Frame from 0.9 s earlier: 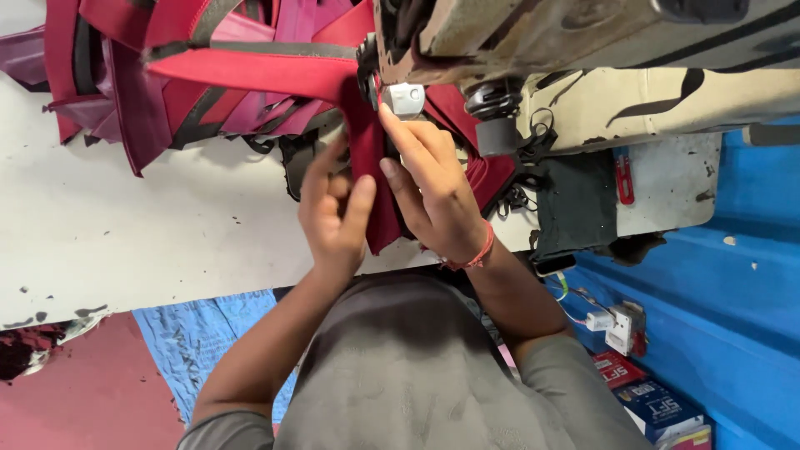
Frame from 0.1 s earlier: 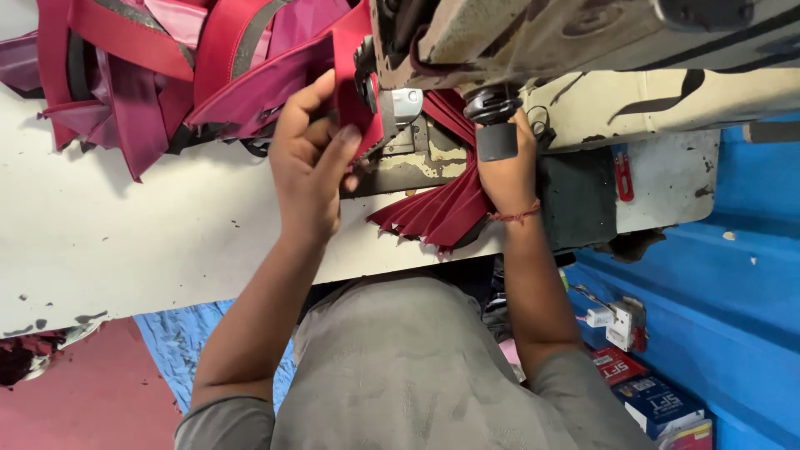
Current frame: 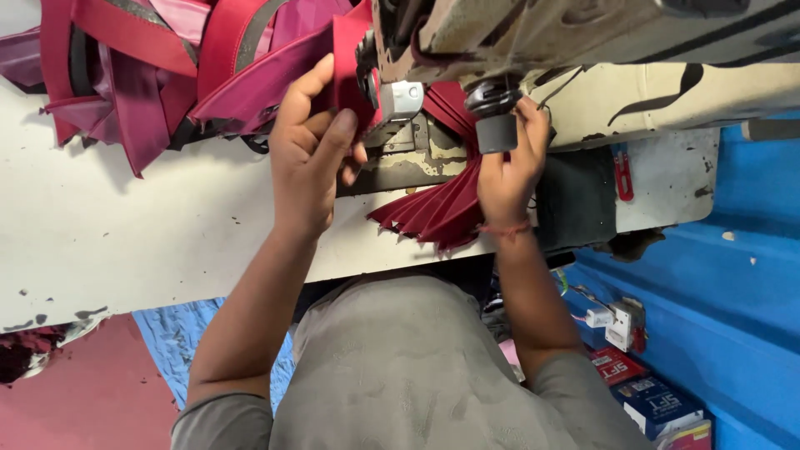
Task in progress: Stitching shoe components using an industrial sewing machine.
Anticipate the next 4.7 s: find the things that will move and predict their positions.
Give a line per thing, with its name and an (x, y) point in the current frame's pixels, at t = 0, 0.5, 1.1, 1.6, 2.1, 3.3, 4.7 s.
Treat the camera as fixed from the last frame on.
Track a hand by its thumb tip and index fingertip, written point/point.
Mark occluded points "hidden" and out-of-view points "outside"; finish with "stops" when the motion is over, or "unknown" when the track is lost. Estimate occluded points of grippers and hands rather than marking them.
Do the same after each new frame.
red fabric strip with grey edge: (351, 65) (240, 37) (240, 37) (240, 37) (240, 37) hidden hidden
red fabric strip with grey edge: hidden (385, 171) (376, 165) (361, 131) (353, 86) (336, 79) (344, 87)
left hand: (353, 121)/(337, 68) (363, 141)/(323, 91) (355, 130)/(328, 86) (366, 208)/(334, 150) (348, 150)/(331, 72) (345, 106)/(330, 97) (370, 183)/(336, 140)
right hand: (483, 133)/(484, 117) (399, 165)/(397, 128) (389, 147)/(383, 103) (389, 154)/(384, 105) (386, 160)/(382, 103) (716, 127)/(772, 110) (391, 154)/(384, 105)

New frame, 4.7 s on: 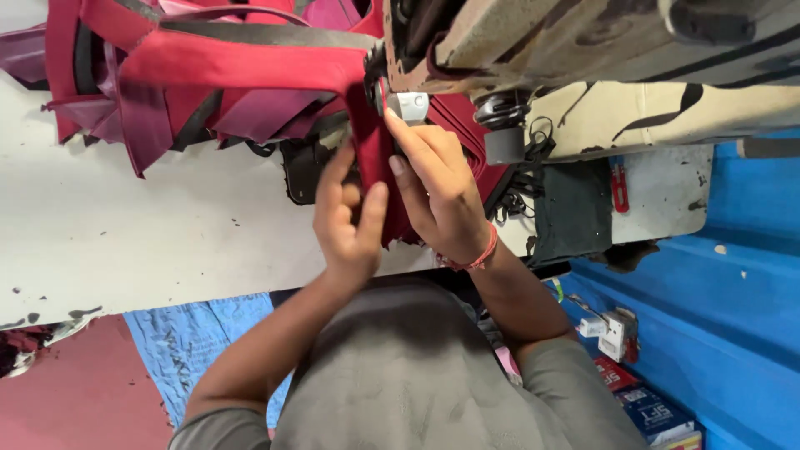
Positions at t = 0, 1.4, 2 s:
red fabric strip with grey edge: (354, 94) (266, 51) (266, 51)
red fabric strip with grey edge: hidden (390, 193) (372, 145)
left hand: (374, 188)/(343, 145) (365, 157)/(331, 92) (364, 203)/(341, 139)

